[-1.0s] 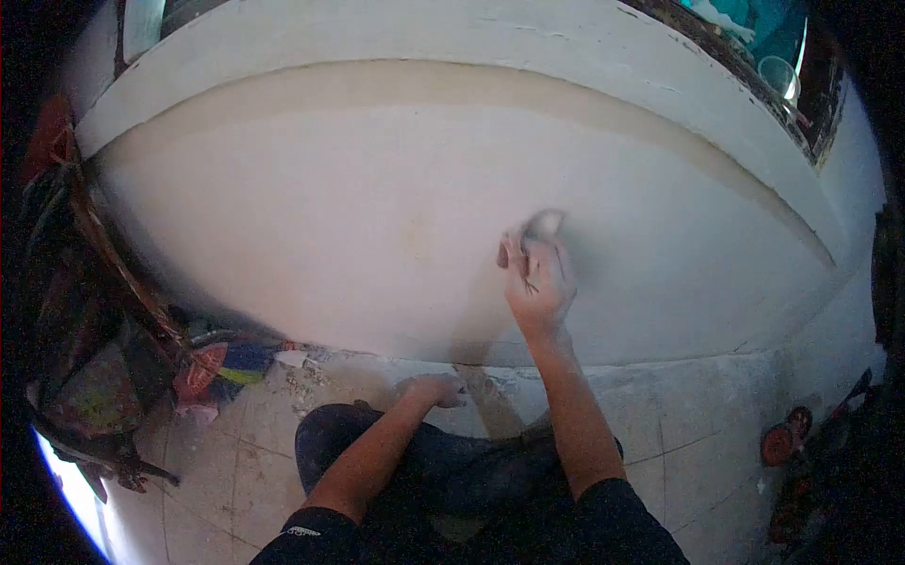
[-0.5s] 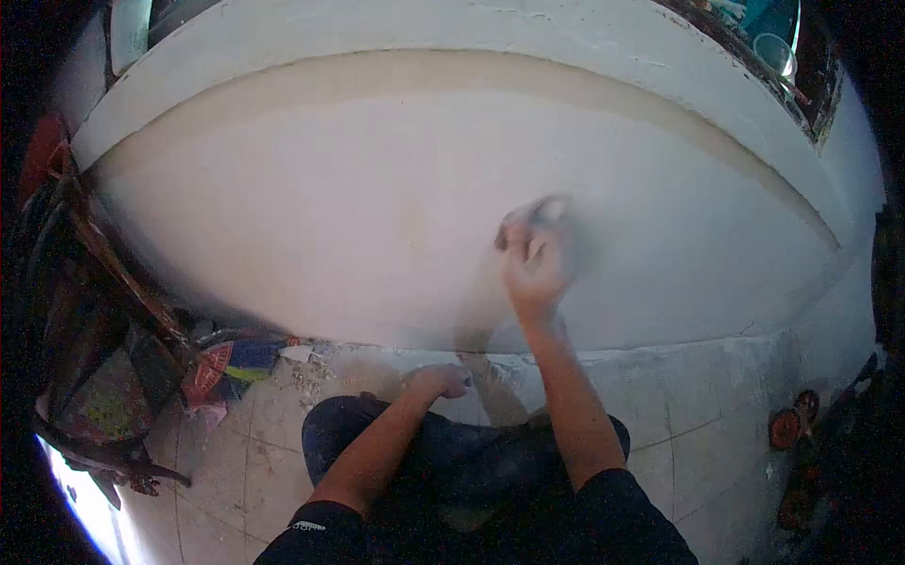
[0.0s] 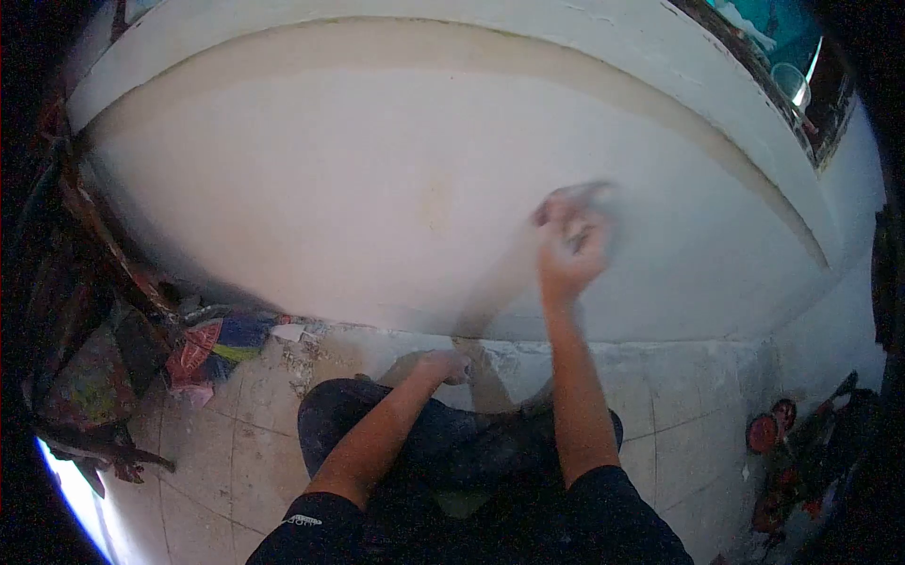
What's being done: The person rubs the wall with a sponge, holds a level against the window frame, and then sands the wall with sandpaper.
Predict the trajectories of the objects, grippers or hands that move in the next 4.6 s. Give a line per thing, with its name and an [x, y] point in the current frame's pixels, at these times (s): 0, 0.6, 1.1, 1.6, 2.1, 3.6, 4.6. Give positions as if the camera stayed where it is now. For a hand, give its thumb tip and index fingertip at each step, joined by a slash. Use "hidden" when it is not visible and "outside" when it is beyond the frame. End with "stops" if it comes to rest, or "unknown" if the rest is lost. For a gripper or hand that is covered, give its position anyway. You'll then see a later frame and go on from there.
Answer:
folded reddish-brown sandpaper: [571, 202] [607, 281] [621, 292] [671, 257] [624, 236] [619, 241] [638, 236]
left hand: [464, 376]/[459, 371] outside/[529, 557] outside outside/[619, 561] [483, 386]/[483, 363] [465, 391]/[469, 386] [470, 389]/[470, 385]
right hand: [560, 203]/[572, 207] [599, 275]/[605, 284] [622, 283]/[625, 293] [671, 257]/[670, 262] [616, 235]/[620, 241] [619, 235]/[616, 235] [637, 233]/[638, 234]

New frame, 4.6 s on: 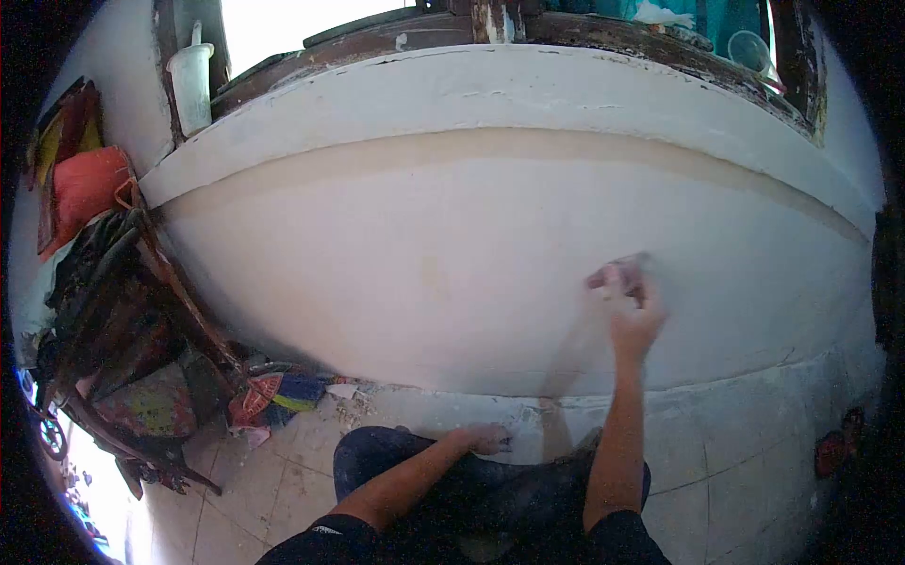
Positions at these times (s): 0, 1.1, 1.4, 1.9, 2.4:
folded reddish-brown sandpaper: [618, 273] [585, 281] [640, 274] [647, 275] [649, 273]
right hand: [614, 269]/[620, 270] [578, 278]/[586, 278] [636, 262]/[639, 263] [640, 264]/[641, 268] [647, 260]/[647, 267]

